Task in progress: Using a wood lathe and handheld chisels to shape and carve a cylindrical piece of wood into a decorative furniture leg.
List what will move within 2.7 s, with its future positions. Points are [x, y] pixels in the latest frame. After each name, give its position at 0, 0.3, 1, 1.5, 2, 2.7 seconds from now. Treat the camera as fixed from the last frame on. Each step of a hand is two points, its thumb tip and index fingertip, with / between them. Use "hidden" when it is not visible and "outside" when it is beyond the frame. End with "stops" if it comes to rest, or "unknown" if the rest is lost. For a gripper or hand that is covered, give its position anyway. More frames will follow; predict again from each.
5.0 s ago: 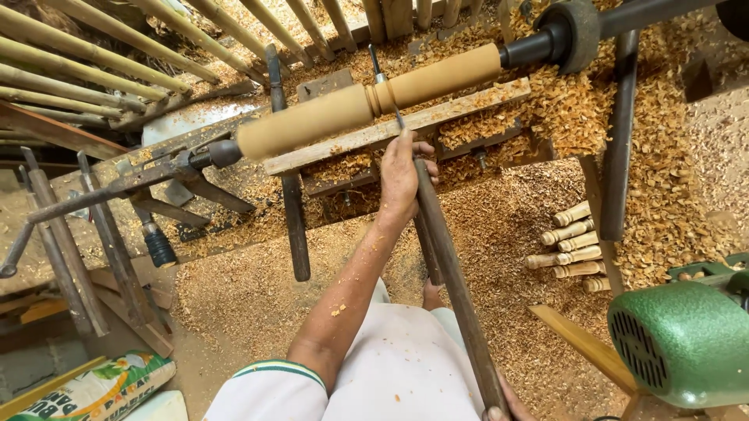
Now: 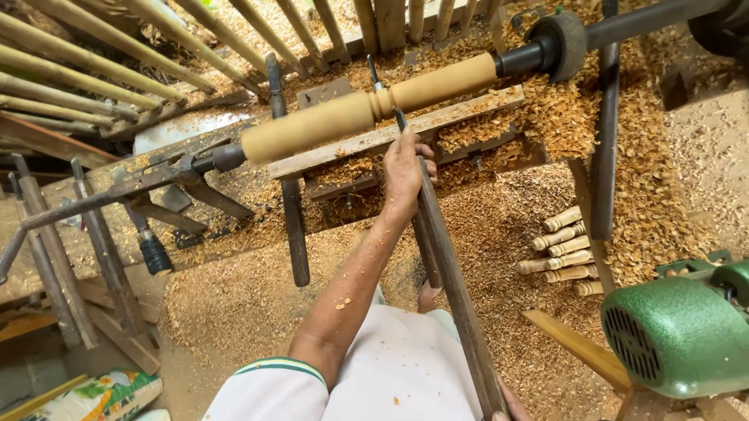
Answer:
chisel with long dark wooden handle: [451, 269] [479, 269] [542, 266] [535, 262] [539, 258] [542, 259]
left hand: [405, 129]/[418, 138] [438, 134]/[453, 135] [498, 123]/[505, 132] [503, 127]/[500, 123] [500, 123]/[500, 126] [504, 125]/[506, 131]

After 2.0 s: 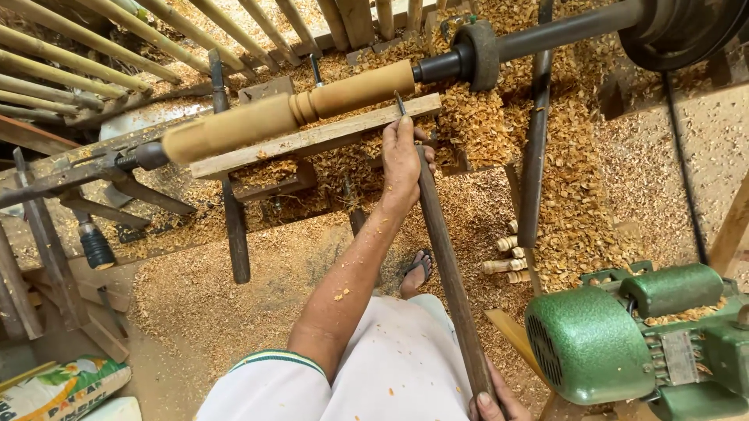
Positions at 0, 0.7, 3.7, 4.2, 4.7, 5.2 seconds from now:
chisel with long dark wooden handle: [444, 255] [449, 256] [455, 256] [457, 253] [455, 255] [422, 282]
left hand: [406, 119]/[411, 123] [408, 122]/[415, 128] [408, 121]/[422, 125] [403, 120]/[421, 121] [409, 111]/[423, 126] [368, 203]/[379, 212]
right hand: [479, 398]/[485, 360] [482, 392]/[486, 355] [500, 393]/[506, 360] [504, 393]/[510, 358] [501, 387]/[497, 357] [475, 367]/[476, 350]

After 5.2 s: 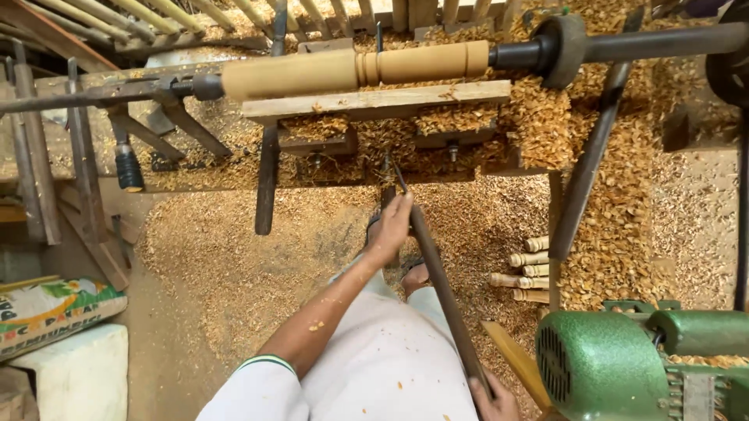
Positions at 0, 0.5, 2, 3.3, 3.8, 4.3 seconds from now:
chisel with long dark wooden handle: [440, 284] [387, 205] [373, 121] stops
chisel with silver metal shaft and wooden grip: [386, 170] [386, 170] [385, 231] [372, 216] stops
left hand: [411, 194]/[418, 206] [364, 181]/[360, 164] [362, 110]/[379, 119] [358, 85]/[377, 107] stops
right hand: [472, 380]/[475, 364] [376, 249]/[379, 236] [400, 348]/[412, 333] [383, 345]/[379, 341] [382, 341]/[382, 337] [383, 342]/[386, 339]

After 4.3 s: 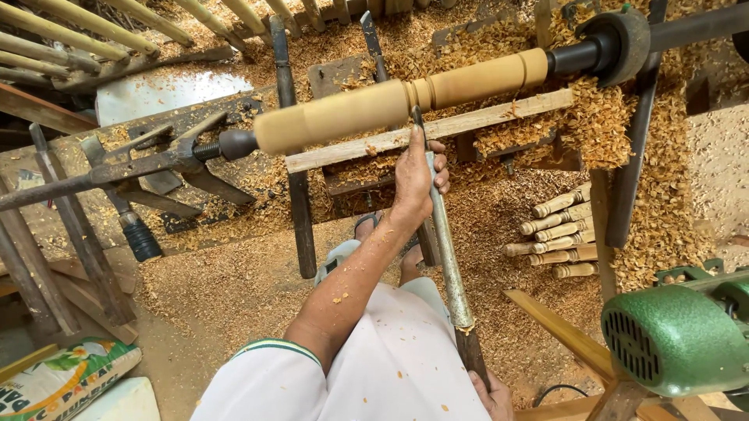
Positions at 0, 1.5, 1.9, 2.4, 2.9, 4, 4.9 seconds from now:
right hand: [472, 372]/[468, 363] [481, 383]/[483, 375] [483, 390]/[487, 385] [488, 398]/[496, 393] [488, 403]/[504, 397] [468, 395]/[469, 376] [471, 400]/[464, 377]

